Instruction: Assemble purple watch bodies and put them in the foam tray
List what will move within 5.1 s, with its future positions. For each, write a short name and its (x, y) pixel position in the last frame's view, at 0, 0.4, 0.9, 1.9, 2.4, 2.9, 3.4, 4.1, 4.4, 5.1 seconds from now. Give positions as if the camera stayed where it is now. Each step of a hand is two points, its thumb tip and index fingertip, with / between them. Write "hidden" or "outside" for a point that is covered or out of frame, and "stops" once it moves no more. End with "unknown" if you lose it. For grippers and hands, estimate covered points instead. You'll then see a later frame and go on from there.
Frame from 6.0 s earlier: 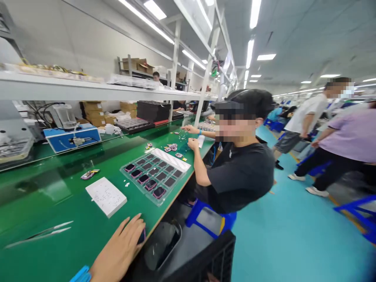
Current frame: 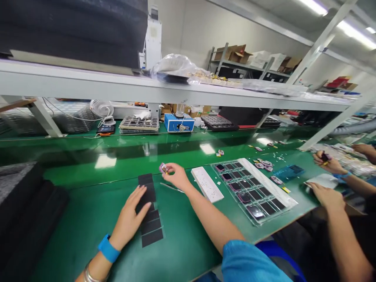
purple watch body with yellow battery: (163, 168) (147, 205) (143, 213) (142, 209) (143, 205) (145, 207) (145, 206) (146, 208) (150, 214) (142, 204)
left hand: (151, 205)/(149, 188) (145, 206)/(148, 194) (146, 204)/(148, 209) (148, 220)/(146, 201) (148, 212)/(144, 196) (144, 213)/(142, 197) (148, 214)/(143, 197) (147, 211)/(148, 198) (153, 215)/(155, 205) (144, 202)/(145, 198)
right hand: (163, 176)/(164, 168) (149, 215)/(148, 202) (152, 221)/(143, 206) (147, 215)/(147, 214) (158, 199)/(158, 200) (158, 198)/(158, 196) (151, 208)/(149, 210) (156, 208)/(156, 201) (154, 207)/(151, 203) (152, 196)/(148, 192)

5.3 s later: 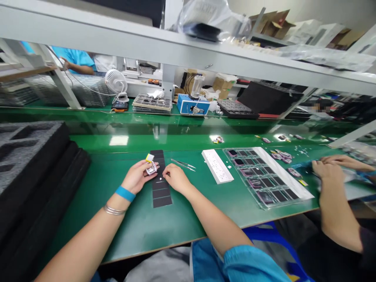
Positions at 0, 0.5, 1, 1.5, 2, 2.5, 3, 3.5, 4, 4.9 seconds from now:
purple watch body with yellow battery: (151, 168) (153, 172) (154, 172) (156, 176) (157, 179) (157, 179) (159, 177) (159, 177) (161, 174) (112, 192)
small black adhesive pad: hidden (169, 175) (164, 173) (161, 175) (160, 179) (159, 180) (160, 178) hidden hidden hidden
left hand: (152, 165)/(152, 162) (155, 168)/(155, 165) (157, 169)/(156, 166) (161, 171)/(160, 167) (164, 174)/(164, 173) (164, 174)/(164, 173) (162, 175)/(164, 169) (161, 175)/(163, 168) (164, 173)/(167, 167) (103, 192)/(114, 172)
right hand: (166, 174)/(162, 176) (164, 176)/(162, 176) (164, 175)/(163, 177) (163, 175)/(166, 175) (162, 180)/(166, 175) (161, 181)/(164, 177) (164, 168)/(163, 169) (161, 175)/(158, 178) (160, 182)/(159, 164) (168, 164)/(164, 162)

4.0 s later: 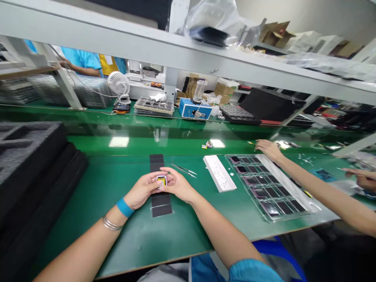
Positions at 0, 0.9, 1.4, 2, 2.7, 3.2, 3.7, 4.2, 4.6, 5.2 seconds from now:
purple watch body with yellow battery: (161, 181) (108, 202) outside outside outside outside outside outside hidden hidden
purple watch body with yellow battery: (209, 145) (209, 145) (209, 145) (209, 145) (198, 144) (175, 152) (146, 186) (149, 187) (160, 186) (167, 186)
left hand: (165, 181)/(168, 173) (98, 203)/(112, 179) outside outside unknown
right hand: (160, 190)/(160, 170) (169, 170)/(165, 168) (164, 175)/(162, 173) (167, 166)/(165, 165) (196, 146)/(198, 144) (177, 154)/(176, 143) (160, 184)/(159, 182) (159, 183)/(160, 185) (160, 183)/(162, 185) (220, 160)/(217, 161)

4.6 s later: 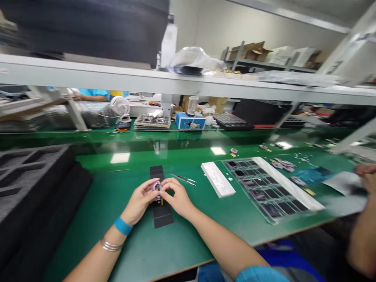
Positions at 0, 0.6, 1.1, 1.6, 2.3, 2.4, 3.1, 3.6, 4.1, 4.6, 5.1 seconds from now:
purple watch body with yellow battery: (157, 188) (159, 188) (159, 190) (159, 191) (152, 185) (156, 190) (147, 188) (148, 189) (148, 189) (149, 187) (155, 195)
small black adhesive pad: hidden hidden hidden hidden hidden hidden hidden (165, 191) (166, 190) (165, 183) (157, 197)
left hand: (160, 191)/(160, 179) (156, 186)/(157, 176) (159, 192)/(160, 180) (161, 194)/(161, 181) (152, 184)/(154, 175) (156, 189)/(158, 179) (149, 184)/(150, 181) (152, 185)/(152, 181) (152, 184)/(151, 181) (152, 184)/(152, 181) (160, 190)/(160, 186)
right hand: (161, 191)/(162, 193) (216, 167)/(214, 167) (166, 188)/(165, 189) (165, 189)/(164, 191) (165, 188)/(164, 182) (166, 186)/(165, 179) (162, 188)/(160, 191) (162, 193)/(160, 193) (163, 190)/(162, 194) (166, 185)/(165, 187) (157, 195)/(161, 191)

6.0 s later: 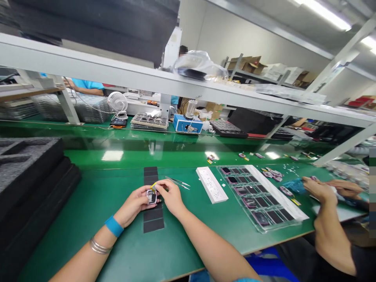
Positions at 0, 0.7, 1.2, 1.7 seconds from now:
right hand: (157, 185)/(155, 185) (149, 198)/(149, 192) (147, 209)/(148, 189) (146, 206)/(145, 188)

